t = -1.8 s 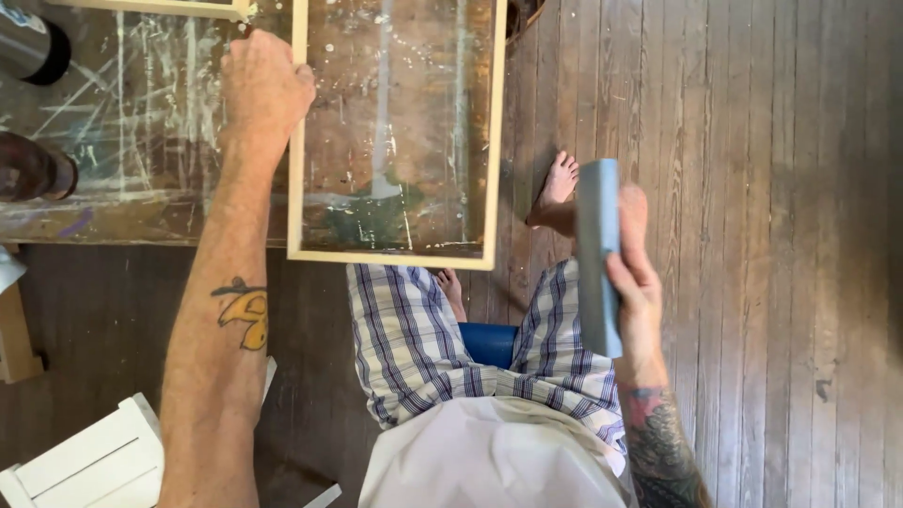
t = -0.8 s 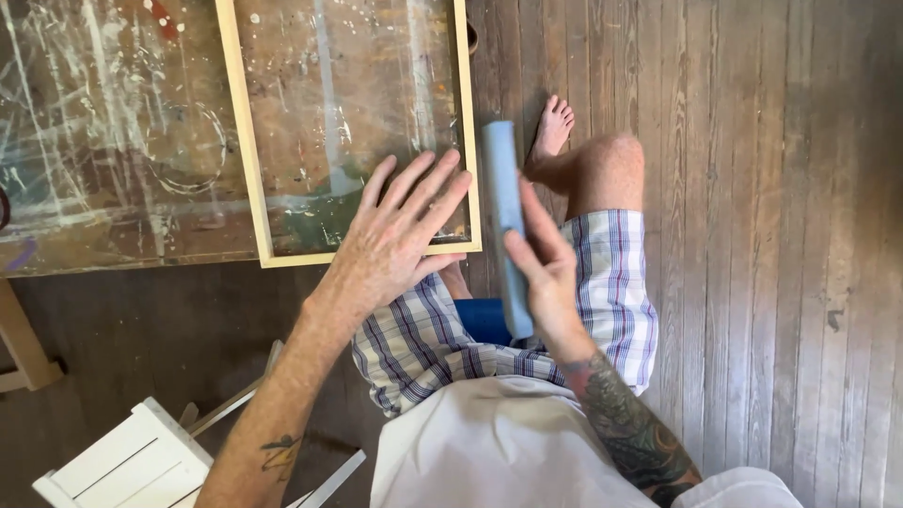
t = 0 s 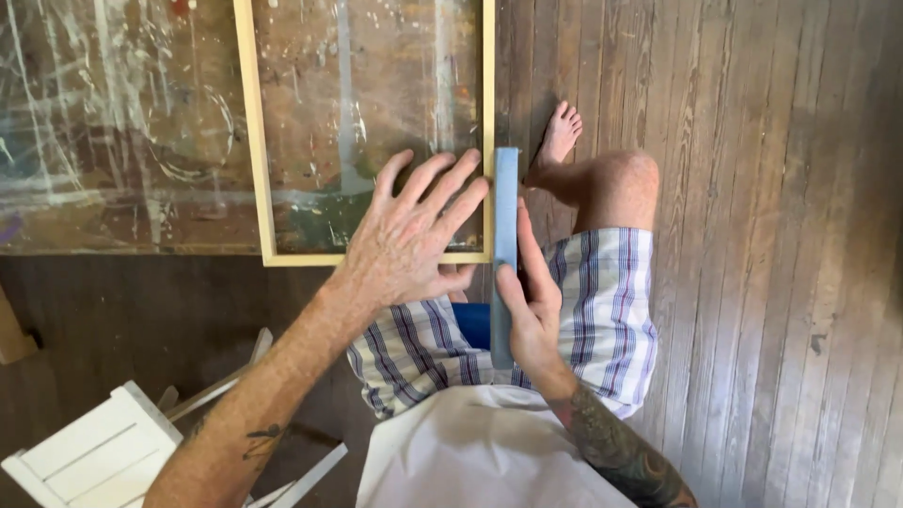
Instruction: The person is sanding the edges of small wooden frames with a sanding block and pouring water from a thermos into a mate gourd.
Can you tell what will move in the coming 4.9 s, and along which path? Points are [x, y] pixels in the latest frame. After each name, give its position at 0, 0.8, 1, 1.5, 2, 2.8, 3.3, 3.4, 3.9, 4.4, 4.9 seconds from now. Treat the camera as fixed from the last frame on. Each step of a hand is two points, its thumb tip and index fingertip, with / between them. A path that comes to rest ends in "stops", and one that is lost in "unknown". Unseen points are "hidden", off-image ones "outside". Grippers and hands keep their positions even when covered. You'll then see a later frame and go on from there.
light wooden rectangular frame: [370, 106] [369, 93] [362, 92] [362, 82] [368, 95] [379, 90] [376, 97] [377, 108] [370, 108] [364, 109] [363, 105]
blue sanding block: [505, 254] [504, 103] [501, 273] [504, 258] [500, 178] outside [510, 30] [508, 49] [504, 29] outside outside
left hand: [472, 264]/[482, 180] [476, 265]/[484, 181] [469, 262]/[481, 179] [473, 268]/[477, 173] [482, 280]/[479, 180] [483, 280]/[482, 172] [471, 279]/[482, 172] [473, 281]/[484, 174] [482, 280]/[488, 179] stops
right hand: [504, 257]/[525, 198] [501, 108]/[526, 50] [496, 260]/[520, 204] [503, 256]/[523, 199] [496, 153]/[520, 90] outside [504, 6]/outside [504, 24]/outside [503, 16]/outside outside outside

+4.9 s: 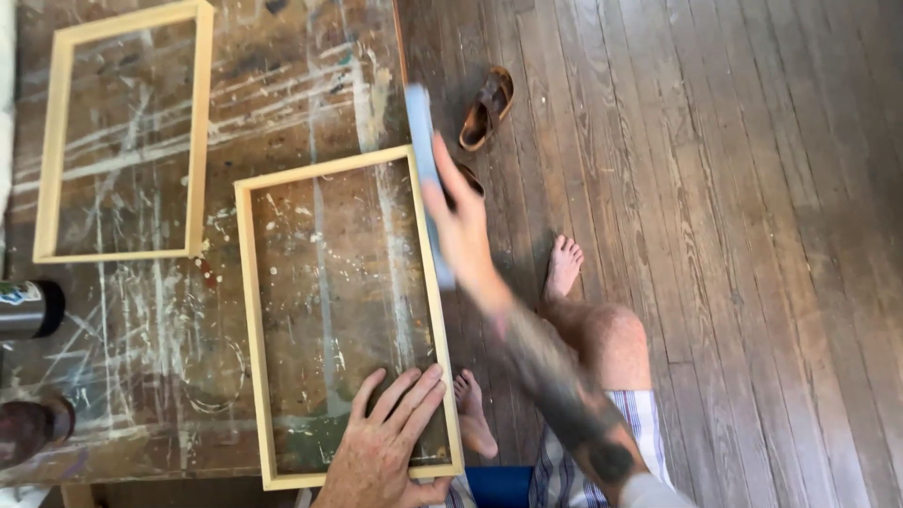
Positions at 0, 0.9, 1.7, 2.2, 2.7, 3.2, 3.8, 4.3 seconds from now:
light wooden rectangular frame: [343, 317] [342, 325] [338, 323] [336, 322] [340, 321] [342, 310] [345, 305] [341, 293]
blue sanding block: [429, 186] [432, 212] [446, 335] [441, 255] [436, 199] [428, 151] [434, 195] [440, 225]
left hand: [458, 467]/[446, 380] [454, 478]/[444, 388] [451, 478]/[437, 385] [454, 487]/[434, 383] [446, 475]/[435, 383] [453, 478]/[440, 383] [455, 470]/[442, 386] [455, 469]/[439, 380]
right hand: [428, 194]/[440, 150] [426, 213]/[441, 166] [441, 315]/[454, 265] [429, 247]/[447, 197] [426, 199]/[443, 153] [425, 168]/[439, 124] [433, 208]/[444, 159] [441, 241]/[448, 192]

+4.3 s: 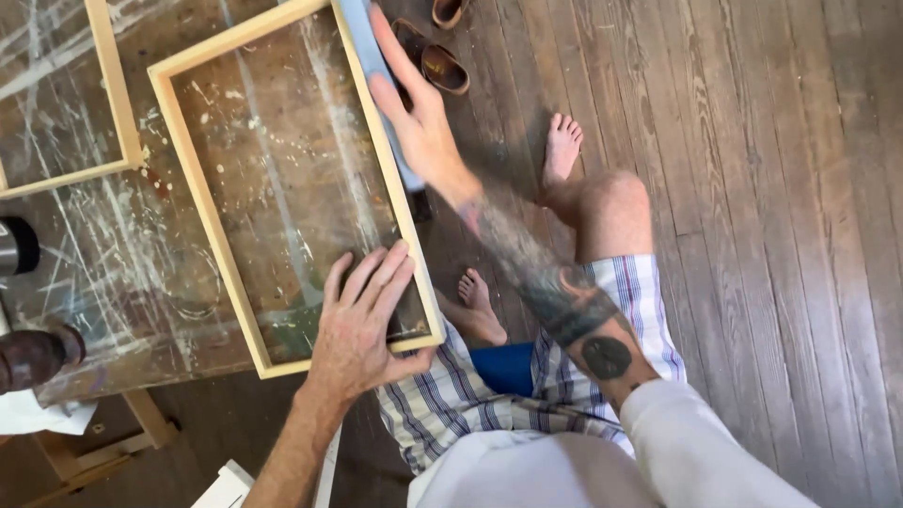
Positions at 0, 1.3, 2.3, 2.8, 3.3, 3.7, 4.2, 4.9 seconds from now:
light wooden rectangular frame: [293, 186] [292, 198] [285, 200] [296, 197] [296, 197] [296, 197] [296, 197] [296, 209]
blue sanding block: [381, 85] [433, 287] [500, 390] [581, 326] [593, 314] [599, 314] [597, 314] [393, 196]
left hand: [439, 348]/[410, 264] [429, 344]/[407, 263] [424, 345]/[405, 265] [400, 262]/[400, 230] [285, 35]/[326, 10] [424, 305]/[411, 227] [421, 368]/[443, 361] [423, 344]/[402, 274]
right hand: [383, 103]/[386, 42] [428, 290]/[434, 240] [513, 412]/[519, 368] [576, 339]/[599, 293] [593, 330]/[611, 285] [598, 329]/[616, 283] [595, 330]/[619, 285] [387, 202]/[399, 141]

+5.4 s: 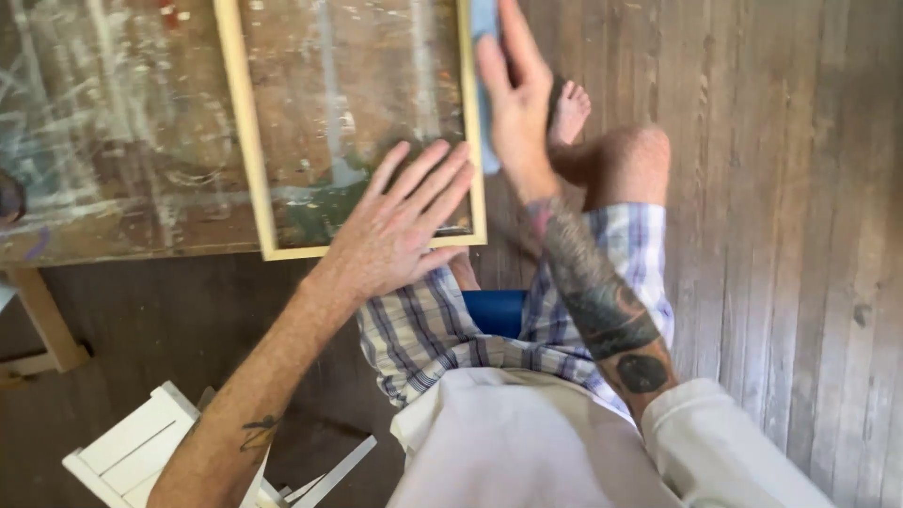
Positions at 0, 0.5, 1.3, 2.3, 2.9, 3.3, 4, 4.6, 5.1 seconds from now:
light wooden rectangular frame: [356, 92] [352, 87] [347, 81] [354, 78] [346, 85] [346, 82] [350, 84] [352, 69] [347, 77]
blue sanding block: [487, 73] [487, 111] [482, 78] [483, 70] [494, 248] [473, 94] [524, 327] [609, 279] [643, 255]
left hand: [472, 253]/[474, 168] [465, 249]/[470, 168] [462, 254]/[464, 173] [463, 253]/[467, 171] [464, 257]/[465, 173] [461, 256]/[463, 174] [459, 251]/[471, 174] [471, 301]/[494, 288] outside
right hand: [485, 64]/[505, 12] [490, 116]/[509, 54] [484, 99]/[500, 39] [481, 65]/[496, 8] [491, 240]/[506, 178] [477, 88]/[493, 33] [530, 348]/[543, 296] [606, 290]/[637, 244] [646, 267]/[671, 225]

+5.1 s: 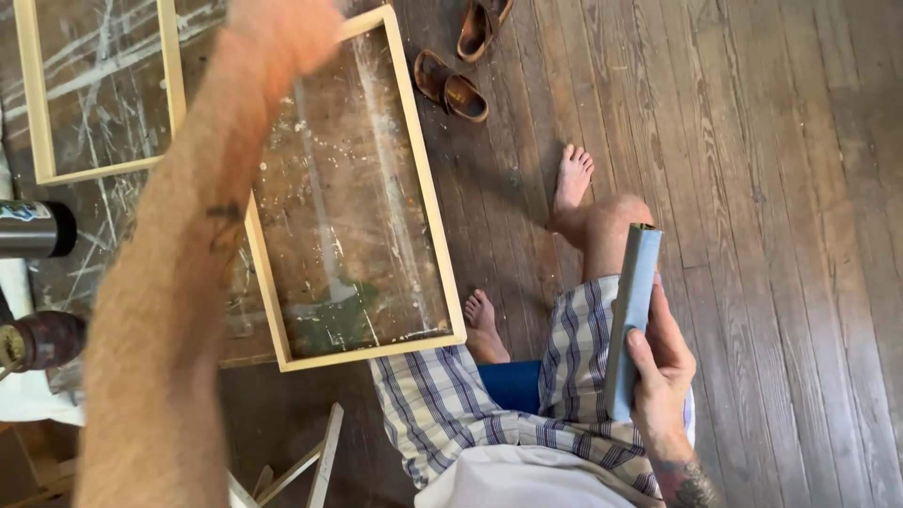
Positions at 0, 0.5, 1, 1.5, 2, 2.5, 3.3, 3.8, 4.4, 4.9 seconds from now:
light wooden rectangular frame: [339, 195] [369, 214] [342, 232] [325, 230] [280, 257] [292, 253] [287, 262] [279, 260] stops
blue sanding block: [631, 322] [646, 331] [582, 331] [508, 355] [501, 346] [475, 306] [469, 314] [468, 317] [450, 200] [439, 185]
left hand: [334, 40]/[335, 53] [309, 80]/[291, 83] [209, 254]/[203, 267] [202, 259]/[196, 273] [445, 344]/[438, 299] [458, 327]/[451, 278] [469, 334]/[439, 255] [464, 338]/[435, 260] stops
right hand: [633, 335]/[656, 288] [650, 342]/[674, 292] [590, 348]/[611, 285] [519, 369]/[528, 306] [513, 361]/[521, 300] [479, 314]/[492, 264] [461, 314]/[482, 256] [460, 316]/[481, 259] [440, 211]/[465, 159] [431, 199]/[454, 142]

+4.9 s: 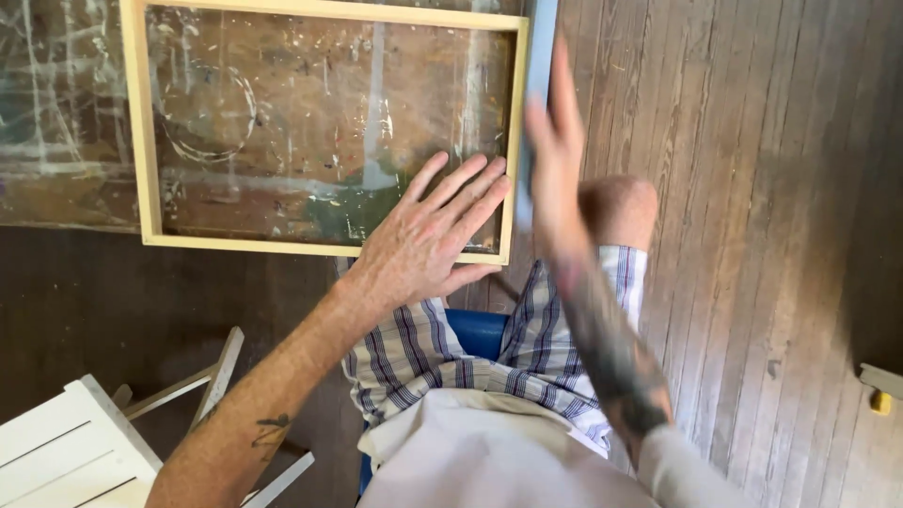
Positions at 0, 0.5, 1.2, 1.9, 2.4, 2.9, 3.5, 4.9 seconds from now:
light wooden rectangular frame: [327, 130] [323, 121] [322, 130] [320, 126] [319, 122] [321, 127] [326, 134] [350, 139]
blue sanding block: [535, 102] [536, 96] [523, 172] [529, 129] [530, 98] [532, 76] [533, 73] [535, 69]
right hand: [533, 112]/[560, 62] [529, 111]/[557, 61] [522, 166]/[545, 114] [521, 134]/[556, 85] [524, 110]/[554, 60] [528, 82]/[553, 34] [530, 74]/[556, 28] [539, 67]/[558, 15]

